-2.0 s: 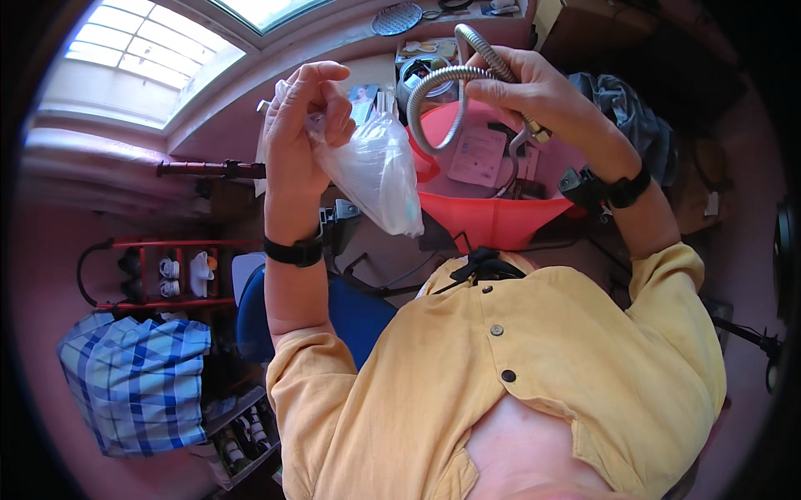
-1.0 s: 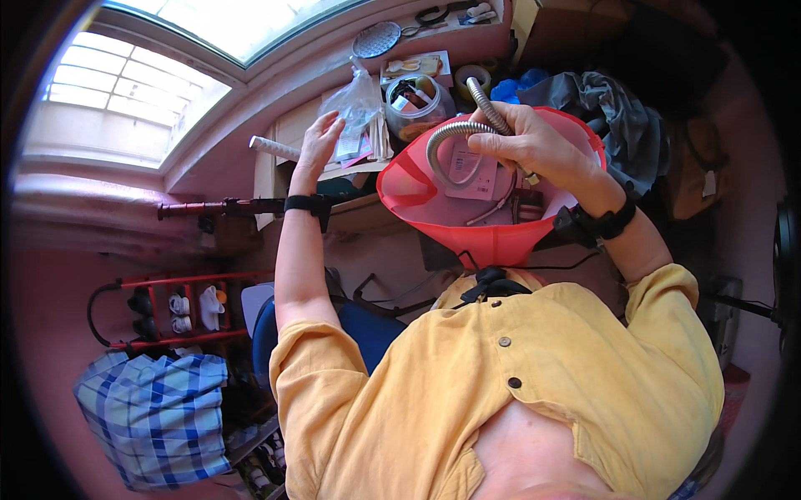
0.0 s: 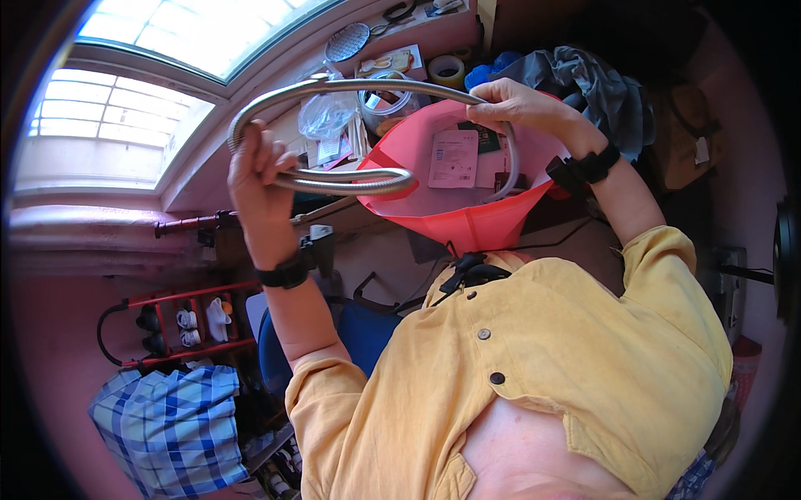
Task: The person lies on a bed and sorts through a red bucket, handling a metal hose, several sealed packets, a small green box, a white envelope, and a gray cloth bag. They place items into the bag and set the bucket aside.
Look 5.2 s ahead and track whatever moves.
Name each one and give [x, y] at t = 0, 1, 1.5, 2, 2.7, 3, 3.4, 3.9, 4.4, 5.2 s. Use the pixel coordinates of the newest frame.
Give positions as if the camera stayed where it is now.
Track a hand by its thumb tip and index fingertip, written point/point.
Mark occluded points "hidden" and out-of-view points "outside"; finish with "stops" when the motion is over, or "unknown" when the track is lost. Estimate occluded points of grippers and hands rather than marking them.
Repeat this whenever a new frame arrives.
flexible metal hose: [319, 90] [373, 147] [335, 197] [347, 264] [385, 297] [361, 332] [364, 331] [382, 260] [387, 235] [379, 233]
white and blue sealed packet: [453, 159] [453, 159] [453, 159] [453, 159] [453, 159] [453, 159] [453, 159] [453, 159] [451, 158] [391, 171]
left hand: [244, 133]/[256, 128] [344, 121]/[379, 104] [217, 159]/[251, 158] [201, 224]/[230, 239] [374, 317]/[368, 289] [306, 358]/[323, 350] [324, 313]/[336, 322] [372, 241]/[382, 246] [388, 219]/[396, 221] [381, 210]/[389, 191]
right hand: [468, 113]/[474, 124] [410, 180]/[404, 160] [400, 260]/[370, 216] [435, 311]/[409, 290] [434, 307]/[415, 277] [409, 290]/[404, 271] [461, 169]/[456, 160] [462, 163]/[465, 161] [469, 163]/[468, 167] [422, 268]/[399, 236]

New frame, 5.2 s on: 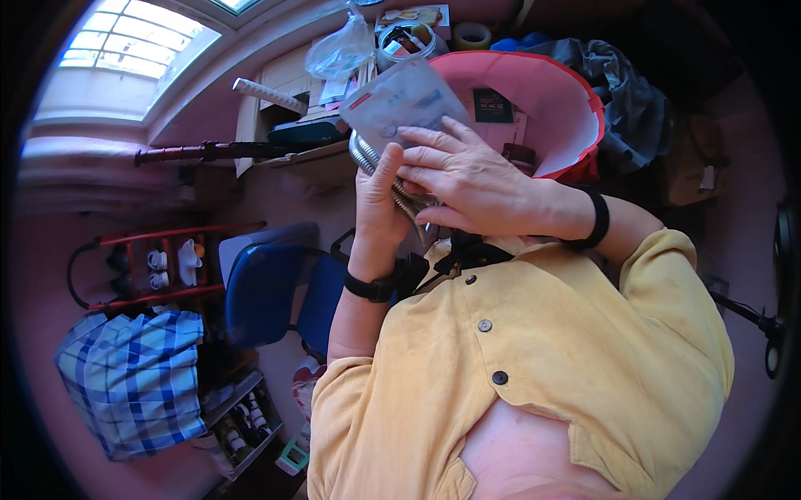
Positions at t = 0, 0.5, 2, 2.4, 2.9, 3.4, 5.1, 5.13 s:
flexible metal hose: [382, 172] [337, 194] [331, 200] stops
white and blue sealed packet: [407, 110] [394, 172] [404, 186] stops
left hand: [390, 146]/[400, 131] [366, 186]/[373, 168] [361, 200]/[366, 180] [365, 203]/[366, 184] [365, 203]/[366, 183] [364, 201]/[364, 181] [371, 203]/[371, 184] [371, 202]/[371, 184]
right hand: [424, 217]/[404, 178] [426, 160]/[413, 153] [436, 154]/[417, 166] [439, 154]/[420, 166] [439, 156]/[421, 167] [436, 154]/[416, 165] [433, 161]/[414, 170] [432, 162]/[413, 170]

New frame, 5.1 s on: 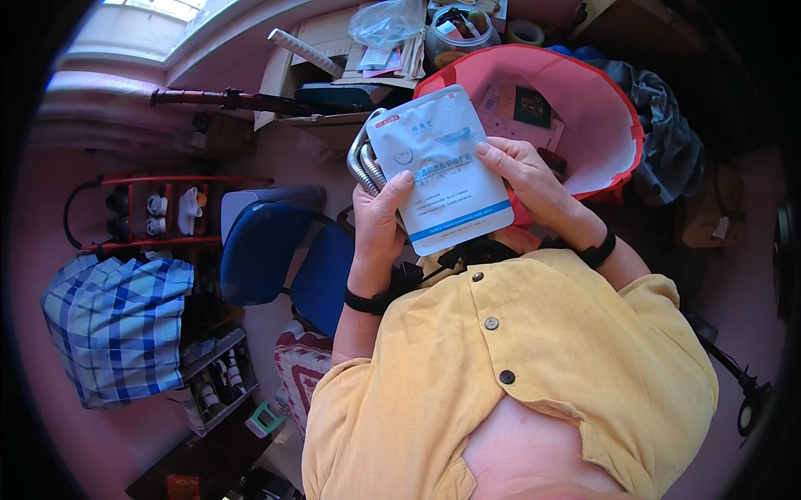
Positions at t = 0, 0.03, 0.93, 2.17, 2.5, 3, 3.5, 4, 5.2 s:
flexible metal hose: [364, 162] [364, 162] [371, 164] [359, 169] [349, 173] [348, 178] [347, 180] [346, 177] [354, 175]
white and blue sealed packet: [441, 170] [440, 170] [455, 191] [453, 200] [451, 206] [452, 209] [451, 211] [449, 206] [439, 184]
left hand: [408, 175]/[409, 157] [408, 175]/[409, 157] [415, 178]/[414, 157] [393, 180]/[395, 169] [390, 185]/[386, 179] [392, 191]/[387, 184] [390, 193]/[386, 185] [389, 188]/[386, 181] [390, 185]/[388, 171]
right hand: [479, 147]/[455, 151] [479, 147]/[455, 151] [471, 179]/[456, 175] [479, 153]/[458, 163] [479, 162]/[458, 169] [483, 166]/[460, 173] [482, 168]/[461, 177] [480, 163]/[458, 175] [475, 147]/[451, 149]

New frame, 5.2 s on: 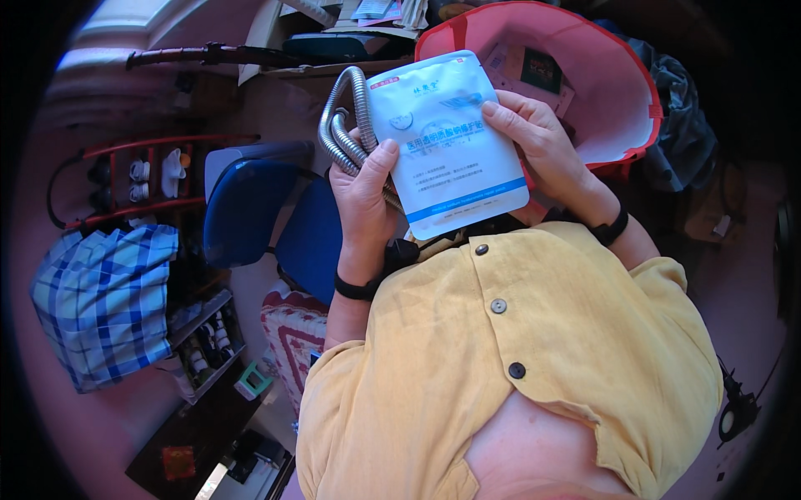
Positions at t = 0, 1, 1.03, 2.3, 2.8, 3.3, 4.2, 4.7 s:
left hand: [388, 141]/[385, 125] [390, 148]/[387, 128] [390, 148]/[387, 127] [390, 152]/[389, 131] [391, 154]/[390, 131] [392, 155]/[391, 135] [390, 154]/[387, 129] [413, 157]/[403, 131]
right hand: [490, 105]/[460, 105] [490, 110]/[460, 107] [490, 111]/[461, 107] [491, 115]/[463, 111] [492, 118]/[463, 112] [495, 113]/[465, 112] [487, 118]/[459, 115] [467, 142]/[445, 131]

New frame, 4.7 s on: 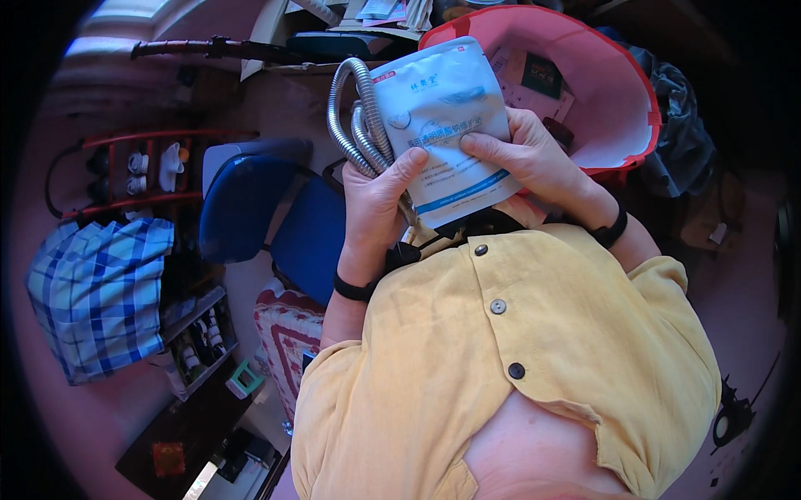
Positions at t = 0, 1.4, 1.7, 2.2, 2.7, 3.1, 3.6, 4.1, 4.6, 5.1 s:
flexible metal hose: [359, 125] [344, 125] [353, 113] [351, 112] [336, 126] [289, 175] [266, 185] [260, 191] [281, 166] [265, 174]
white and blue sealed packet: [444, 131] [424, 121] [434, 114] [430, 111] [429, 149] [352, 177] [320, 189] [308, 197] [326, 153] [317, 165]
white and blue sealed packet: [507, 69] [507, 69] [503, 71] [536, 31] [291, 65] [274, 110] [247, 173] [273, 160] [284, 148] [218, 181]
left hand: [416, 154]/[406, 128] [390, 134]/[382, 114] [400, 124]/[395, 107] [397, 118]/[392, 101] [381, 124]/[371, 104] [324, 165]/[308, 147] [302, 175]/[288, 163] [293, 187]/[280, 173] [306, 174]/[302, 154] [294, 182]/[289, 159]
right hand: [469, 141]/[447, 130] [499, 109]/[500, 105] [506, 81]/[498, 75] [545, 33]/[525, 14] [522, 75]/[509, 55] [428, 131]/[417, 120] [392, 163]/[392, 164] [374, 166]/[380, 190] [392, 178]/[407, 192] [380, 165]/[382, 178]

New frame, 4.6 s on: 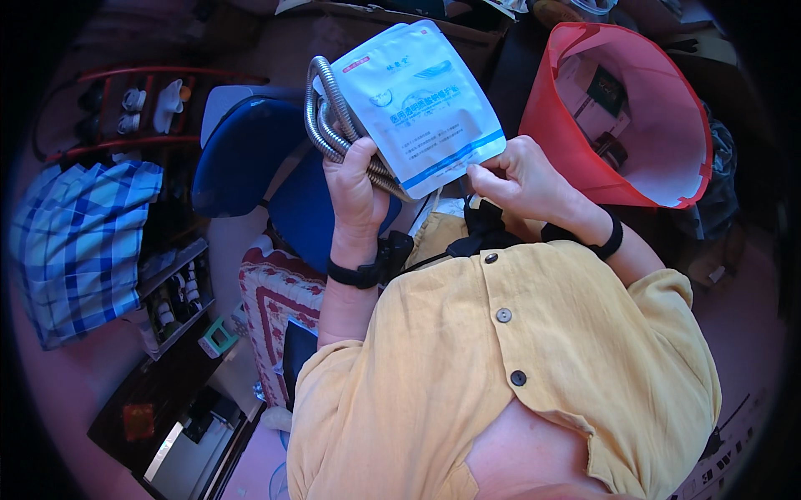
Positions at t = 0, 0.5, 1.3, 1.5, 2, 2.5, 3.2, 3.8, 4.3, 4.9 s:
flexible metal hose: [330, 122] [309, 128] [282, 161] [280, 172] [289, 199] [299, 211] [312, 265] [306, 268] [306, 258] [304, 254]
white and blue sealed packet: [394, 119] [383, 132] [364, 155] [353, 175] [355, 214] [379, 240] [393, 289] [389, 294] [380, 282] [378, 280]
white and blue sealed packet: [419, 107] [400, 92] [384, 142] [379, 162] [390, 178] [405, 189] [417, 225] [412, 230] [391, 223] [391, 221]
left hand: [363, 139]/[362, 113] [348, 147]/[345, 116] [333, 169]/[326, 149] [331, 184]/[321, 164] [343, 207]/[318, 182] [359, 221]/[330, 195] [371, 269]/[339, 247] [364, 277]/[333, 256] [356, 263]/[329, 245] [353, 259]/[326, 241]
right hand: [473, 170]/[481, 188] [472, 153]/[466, 168] [422, 125]/[410, 119] [407, 139]/[395, 135] [417, 149]/[399, 149] [436, 155]/[419, 160] [454, 180]/[424, 191] [454, 177]/[431, 204] [427, 179]/[406, 199] [428, 177]/[403, 194]

